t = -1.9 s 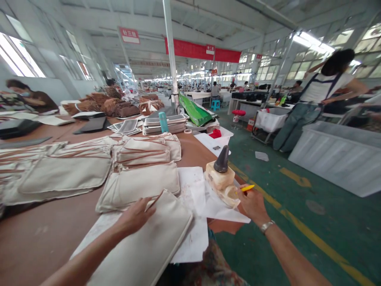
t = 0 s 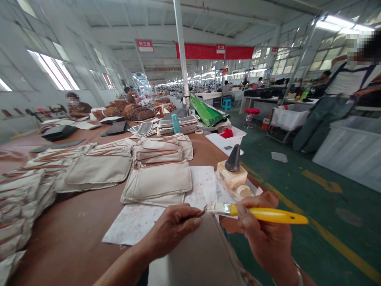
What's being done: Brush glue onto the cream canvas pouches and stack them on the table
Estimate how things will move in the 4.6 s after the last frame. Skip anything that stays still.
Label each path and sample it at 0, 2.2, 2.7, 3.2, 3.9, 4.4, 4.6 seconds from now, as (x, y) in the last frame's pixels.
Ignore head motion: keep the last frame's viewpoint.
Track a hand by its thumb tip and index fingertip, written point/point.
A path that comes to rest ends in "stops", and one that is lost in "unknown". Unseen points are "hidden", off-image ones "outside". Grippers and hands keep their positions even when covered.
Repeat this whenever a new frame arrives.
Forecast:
yellow-handled glue brush: (256, 213) hidden hidden hidden (251, 198) (233, 211) (254, 207)
cream canvas pouch: (193, 256) (90, 180) stops
cream canvas pouch: (162, 180) (166, 186) (164, 185) (169, 205) (179, 244) (179, 248) (176, 256)
left hand: (202, 220)/(201, 228) (165, 175)/(163, 172) (178, 166)/(175, 165) (179, 183)/(177, 188) (189, 217)/(187, 227) (188, 219)/(186, 222) (186, 225)/(186, 229)

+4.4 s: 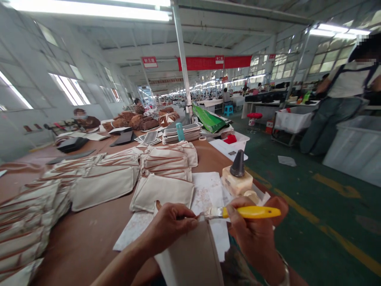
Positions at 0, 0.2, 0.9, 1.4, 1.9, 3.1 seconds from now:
yellow-handled glue brush: (241, 213) (261, 209) (260, 224) (262, 222) (254, 223) (233, 243)
cream canvas pouch: (190, 253) (188, 260) (167, 218) (170, 225) outside outside
left hand: (198, 222)/(196, 226) (196, 228)/(197, 231) (190, 256)/(197, 245) (187, 250)/(190, 243) (184, 248)/(185, 245) (190, 249)/(187, 248)
right hand: (234, 204)/(232, 210) (243, 202)/(241, 208) (244, 217)/(247, 226) (244, 217)/(246, 225) (236, 218)/(236, 220) (211, 231)/(208, 235)

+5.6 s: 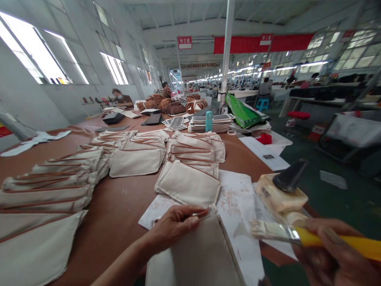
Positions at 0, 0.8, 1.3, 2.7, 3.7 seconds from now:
yellow-handled glue brush: (318, 238) (298, 243) outside (343, 228) outside
cream canvas pouch: (199, 254) outside outside (209, 232) (233, 261)
left hand: (201, 222)/(208, 216) (217, 256)/(222, 249) (220, 259)/(223, 253) (228, 237)/(233, 237) (247, 237)/(249, 242)
right hand: (309, 222)/(308, 228) (281, 231)/(278, 238) (286, 283)/(283, 284) (325, 220)/(320, 223) outside/(378, 256)

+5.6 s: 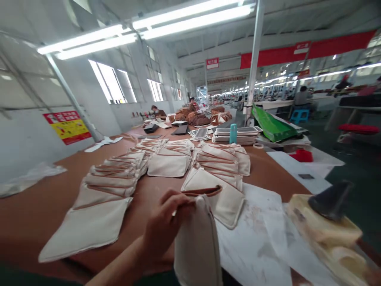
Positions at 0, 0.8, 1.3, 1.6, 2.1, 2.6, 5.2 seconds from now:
yellow-handled glue brush: hidden hidden outside (365, 255) (379, 262) outside hidden
cream canvas pouch: (198, 242) (169, 165) (169, 165) (169, 165) (169, 165) (169, 165) hidden
cream canvas pouch: (214, 195) (218, 191) (238, 210) (266, 256) (269, 275) outside (168, 166)
cream canvas pouch: hidden hidden (245, 174) (245, 174) (245, 174) (245, 174) (217, 231)
left hand: (192, 206)/(193, 205) (229, 184)/(230, 181) (248, 201)/(249, 202) (279, 242)/(284, 244) (291, 262)/(287, 262) (284, 266)/(278, 268) (225, 204)/(226, 201)

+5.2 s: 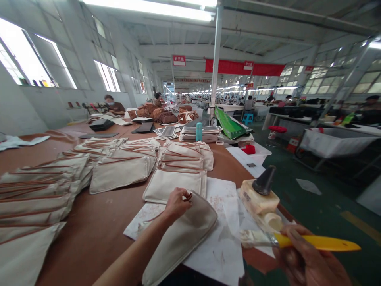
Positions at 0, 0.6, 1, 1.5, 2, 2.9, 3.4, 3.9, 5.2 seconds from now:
yellow-handled glue brush: hidden (252, 208) (257, 211) (262, 215) (272, 222) hidden hidden (332, 238) (343, 247)
cream canvas pouch: (182, 236) (204, 268) (206, 272) (193, 273) (185, 274) (196, 261) (111, 179) (116, 178) (116, 178)
cream canvas pouch: (170, 184) (170, 184) (170, 184) (170, 184) (170, 184) (170, 184) (170, 184) (177, 183) (227, 249)
left hand: (189, 206)/(191, 202) (207, 223)/(210, 225) (216, 234)/(218, 239) (223, 260)/(221, 264) (225, 270)/(224, 277) (188, 243)/(181, 249) (138, 155)/(139, 150) (194, 177)/(194, 174) (223, 215)/(225, 221)

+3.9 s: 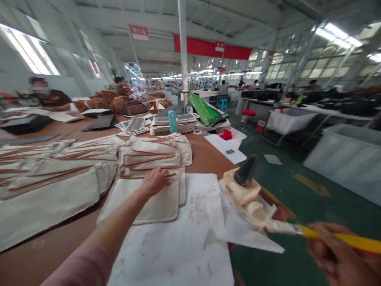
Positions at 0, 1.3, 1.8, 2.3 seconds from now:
yellow-handled glue brush: (324, 235) (339, 247) (313, 257) (345, 273)
cream canvas pouch: (142, 200) outside outside outside
left hand: (169, 180)/(169, 176) (205, 246)/(208, 251) outside/(224, 284) outside
right hand: (318, 228)/(311, 234) (321, 239)/(312, 236) (292, 249)/(284, 251) (315, 257)/(305, 256)

